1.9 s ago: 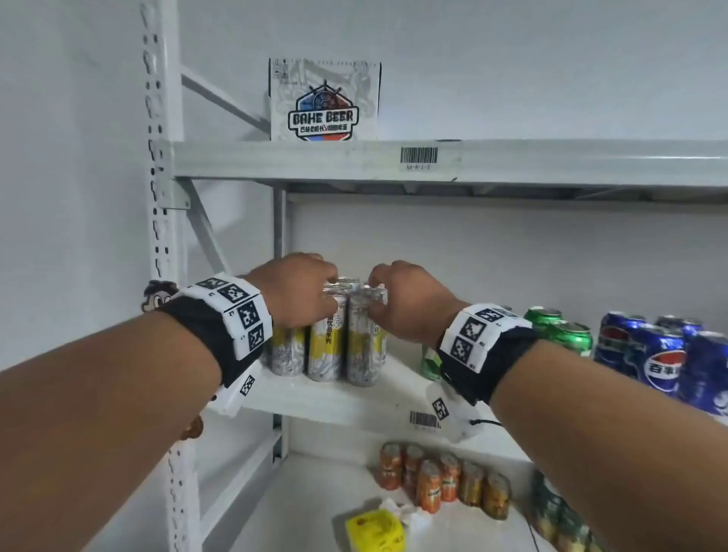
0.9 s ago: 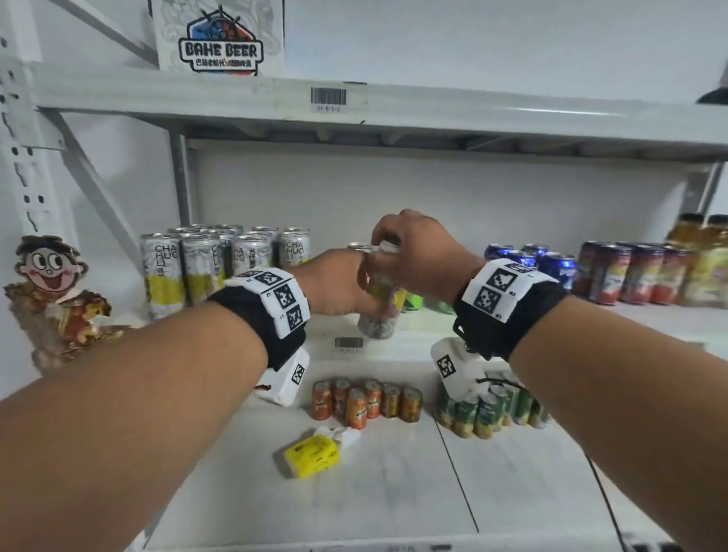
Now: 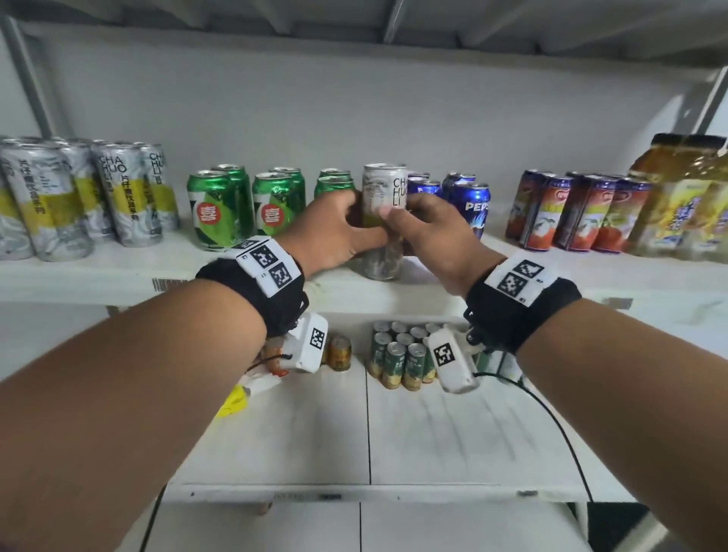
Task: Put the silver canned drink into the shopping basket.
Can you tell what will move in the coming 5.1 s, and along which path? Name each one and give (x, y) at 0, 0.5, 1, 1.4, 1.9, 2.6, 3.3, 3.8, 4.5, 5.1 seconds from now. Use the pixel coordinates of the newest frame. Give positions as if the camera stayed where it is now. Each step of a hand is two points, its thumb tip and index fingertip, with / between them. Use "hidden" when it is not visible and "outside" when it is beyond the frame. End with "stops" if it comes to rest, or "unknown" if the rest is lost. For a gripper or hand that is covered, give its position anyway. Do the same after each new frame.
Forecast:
slim silver can with yellow band: (383, 222) (384, 218) (385, 220) (390, 215) (378, 235) (392, 213) (398, 216) (388, 225) (383, 221) (390, 218)
left hand: (394, 238)/(384, 215) (391, 248)/(382, 228) (389, 236)/(385, 234) (391, 258)/(385, 224) (378, 271)/(381, 221) (396, 253)/(374, 213) (397, 255)/(383, 221) (389, 243)/(385, 238) (384, 228)/(384, 239) (391, 260)/(386, 223)
right hand: (384, 209)/(387, 216) (394, 209)/(389, 237) (392, 215)/(387, 238) (390, 228)/(389, 221) (376, 265)/(388, 226) (404, 214)/(390, 210) (396, 228)/(393, 218) (390, 209)/(379, 236) (388, 252)/(380, 238) (394, 228)/(386, 218)

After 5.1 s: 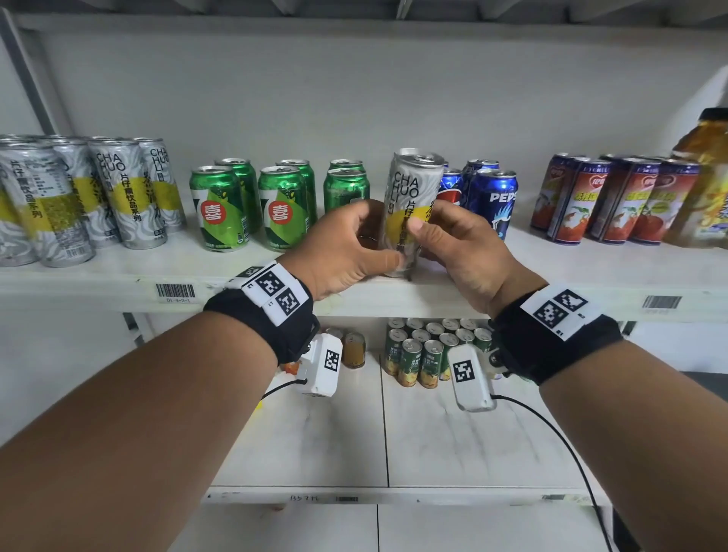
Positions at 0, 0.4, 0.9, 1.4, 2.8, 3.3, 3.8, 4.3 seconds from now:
slim silver can with yellow band: (408, 213) (406, 217) (399, 231) (417, 208) (627, 221) hidden hidden hidden
slim silver can with yellow band: (48, 206) (48, 206) (48, 206) (48, 206) hidden hidden hidden outside
left hand: (410, 260)/(403, 218) (402, 264)/(405, 218) (403, 267)/(406, 222) (414, 255)/(404, 215) (572, 199)/(562, 191) (527, 157)/(513, 158) (144, 131)/(137, 128) outside
right hand: (413, 224)/(403, 213) (415, 225)/(410, 205) (407, 254)/(408, 220) (454, 190)/(415, 202) (603, 165)/(616, 155) (544, 153)/(545, 135) (176, 142)/(183, 120) outside

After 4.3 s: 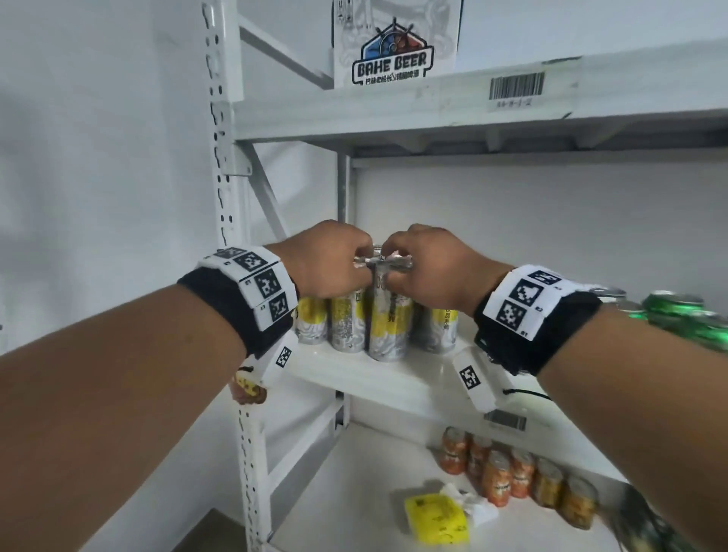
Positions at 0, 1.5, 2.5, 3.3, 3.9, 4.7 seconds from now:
slim silver can with yellow band: (389, 313) outside outside outside outside outside
left hand: (368, 272)/(365, 265) outside outside outside outside outside
right hand: (385, 276)/(385, 257) outside outside outside outside outside

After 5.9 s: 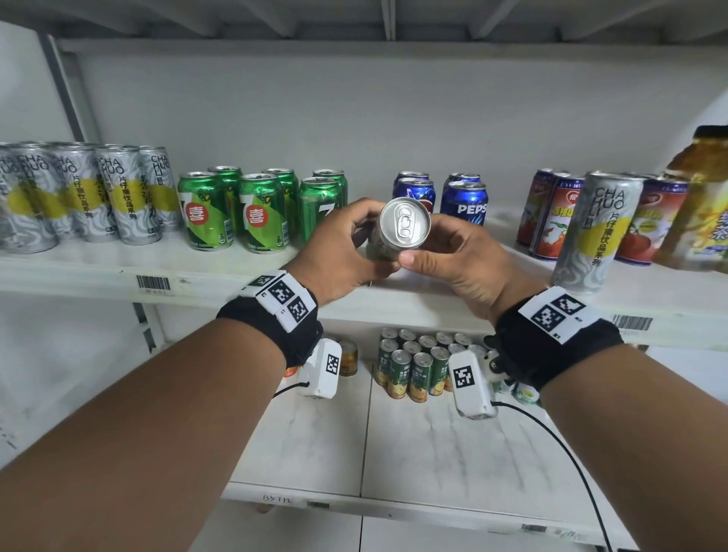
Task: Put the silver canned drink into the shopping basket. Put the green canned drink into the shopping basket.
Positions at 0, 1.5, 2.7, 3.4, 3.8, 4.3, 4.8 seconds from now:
slim silver can with yellow band: (597, 232) (609, 247) outside outside outside outside hidden
slim silver can with yellow band: (398, 229) (535, 216) outside outside outside outside hidden
left hand: (395, 269)/(391, 219) (583, 198)/(557, 169) outside outside outside outside outside
right hand: (402, 259)/(401, 227) (593, 205)/(597, 173) outside outside outside outside outside

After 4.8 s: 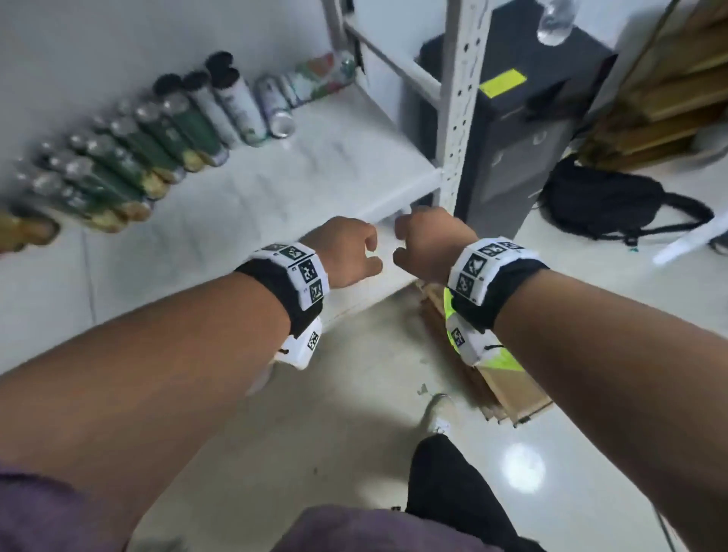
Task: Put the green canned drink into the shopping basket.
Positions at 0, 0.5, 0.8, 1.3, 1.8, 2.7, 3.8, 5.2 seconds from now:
left hand: (380, 262)/(372, 251) outside unknown
right hand: (401, 251)/(402, 241) outside unknown

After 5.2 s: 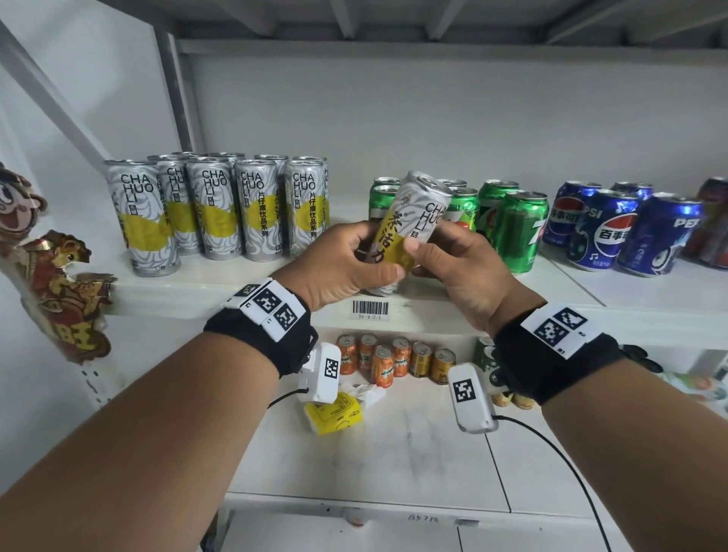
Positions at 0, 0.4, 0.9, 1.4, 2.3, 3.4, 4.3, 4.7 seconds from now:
slim silver can with yellow band: (406, 232) (395, 225) (393, 228) (399, 232) (429, 217) (676, 256) hidden hidden
left hand: (407, 269)/(404, 237) (400, 244)/(390, 242) (402, 250)/(390, 239) (398, 277)/(395, 225) (439, 264)/(421, 229) (605, 209)/(590, 198) (27, 208)/(25, 182) (54, 211)/(56, 191)
right hand: (406, 240)/(401, 230) (405, 252)/(398, 238) (391, 285)/(393, 241) (411, 238)/(403, 224) (416, 199)/(431, 167) (637, 190)/(631, 184) (73, 200)/(84, 178) (103, 194)/(110, 160)

